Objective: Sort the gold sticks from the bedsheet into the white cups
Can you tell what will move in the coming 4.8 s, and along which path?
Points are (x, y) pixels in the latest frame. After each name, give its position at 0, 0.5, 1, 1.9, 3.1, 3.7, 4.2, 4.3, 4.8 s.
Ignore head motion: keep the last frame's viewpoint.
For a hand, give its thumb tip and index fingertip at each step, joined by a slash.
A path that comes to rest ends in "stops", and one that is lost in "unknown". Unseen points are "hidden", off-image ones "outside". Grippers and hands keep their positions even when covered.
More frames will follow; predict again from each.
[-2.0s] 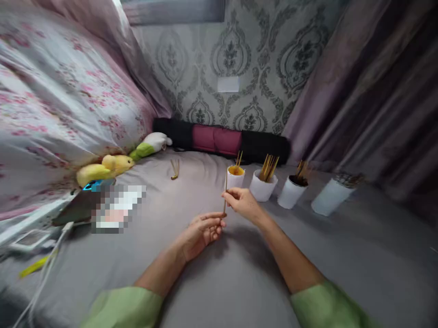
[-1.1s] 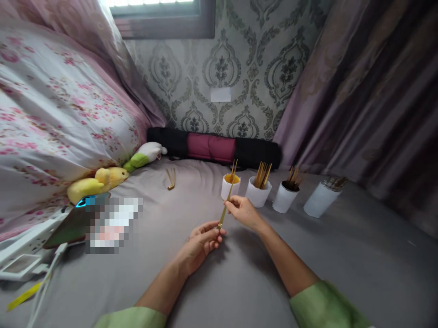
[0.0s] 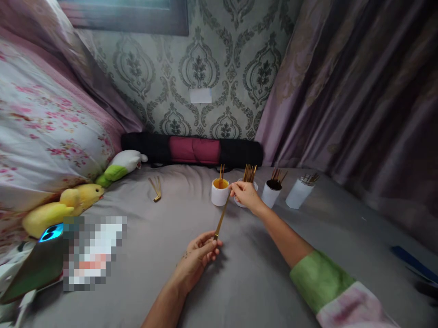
slender gold stick: (222, 215) (223, 215) (227, 200) (233, 170) (225, 177) stops
left hand: (219, 241)/(218, 234) (216, 239)/(216, 233) (210, 235)/(212, 229) (205, 233)/(208, 227) stops
right hand: (231, 184)/(229, 190) (233, 184)/(230, 190) (238, 171)/(236, 177) (246, 149)/(242, 154) (229, 165)/(225, 170) (228, 164)/(224, 169) (225, 166)/(222, 173) stops

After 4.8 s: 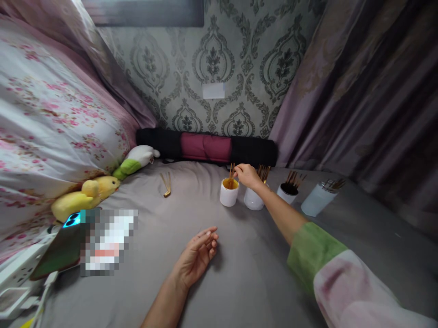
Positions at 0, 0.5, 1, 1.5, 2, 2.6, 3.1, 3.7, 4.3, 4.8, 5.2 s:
left hand: (212, 234)/(215, 228) (212, 234)/(215, 228) (212, 234)/(215, 229) (212, 234)/(215, 228) (211, 233)/(215, 227) (212, 228)/(214, 225) (186, 200)/(186, 200) (168, 193)/(168, 194) (165, 192)/(165, 192) (170, 190)/(169, 190) (169, 192)/(170, 191)
right hand: (236, 168)/(233, 175) (238, 168)/(234, 174) (240, 167)/(237, 172) (235, 182)/(231, 188) (226, 206)/(222, 214) (224, 212)/(221, 219) stops

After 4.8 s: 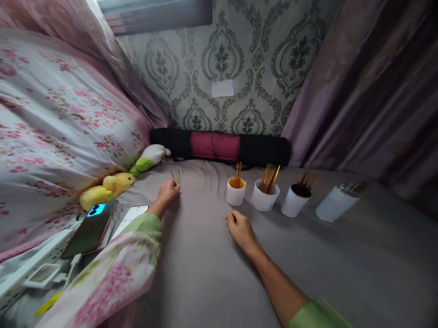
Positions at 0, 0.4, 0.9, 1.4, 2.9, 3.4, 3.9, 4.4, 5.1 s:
slender gold stick: (179, 179) (179, 179) (179, 179) (179, 179) (180, 179) (183, 181) (186, 185) (194, 187) (206, 194)
left hand: (178, 187)/(177, 187) (177, 190)/(179, 188) (177, 191)/(179, 189) (177, 190)/(179, 189) (179, 186)/(180, 187) (185, 187)/(185, 187) (191, 192)/(191, 189) (200, 198)/(201, 194) (215, 211)/(215, 206)

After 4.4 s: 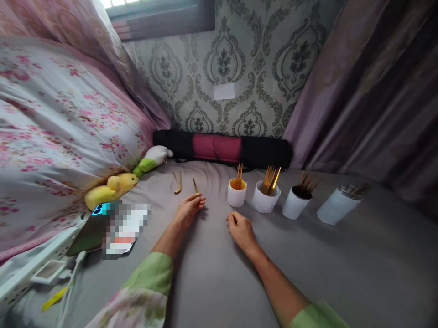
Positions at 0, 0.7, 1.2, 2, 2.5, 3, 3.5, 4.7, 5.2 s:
slender gold stick: (196, 188) (208, 195) (214, 197) (232, 204) (235, 205) (238, 206) (239, 207) (236, 209) (240, 209)
left hand: (201, 198)/(202, 195) (216, 212)/(216, 207) (220, 218)/(222, 212) (220, 226)/(228, 217) (222, 227)/(229, 219) (223, 226)/(225, 217) (223, 228)/(224, 216) (223, 228)/(226, 219) (224, 229)/(227, 221)
right hand: (229, 215)/(226, 221) (229, 214)/(226, 221) (230, 212)/(227, 219) (237, 206)/(229, 211) (234, 208)/(230, 211) (235, 207)/(230, 211) (237, 207)/(231, 210) (242, 203)/(236, 204) (257, 194)/(251, 193)

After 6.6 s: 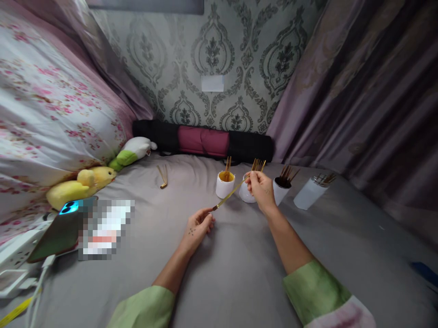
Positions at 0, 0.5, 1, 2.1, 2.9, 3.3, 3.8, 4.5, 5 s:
slender gold stick: (231, 193) (243, 175) (244, 162) (231, 170) stops
right hand: (252, 171)/(246, 175) (265, 155)/(259, 158) (263, 143)/(258, 147) (237, 155)/(233, 160) (235, 159)/(231, 162) (235, 160)/(231, 164) (236, 161)/(232, 164) (242, 162)/(237, 166) (236, 174)/(232, 180)

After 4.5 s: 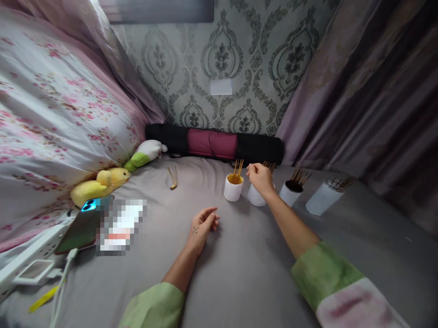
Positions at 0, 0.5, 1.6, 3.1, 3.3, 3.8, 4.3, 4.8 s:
left hand: (216, 212)/(218, 209) (216, 213)/(217, 209) (217, 213)/(217, 210) (181, 187)/(182, 187) (176, 185)/(176, 186) (173, 184)/(173, 183) (175, 186)/(176, 184) (175, 186)/(176, 185)
right hand: (251, 165)/(246, 169) (245, 177)/(241, 183) (234, 201)/(230, 207) stops

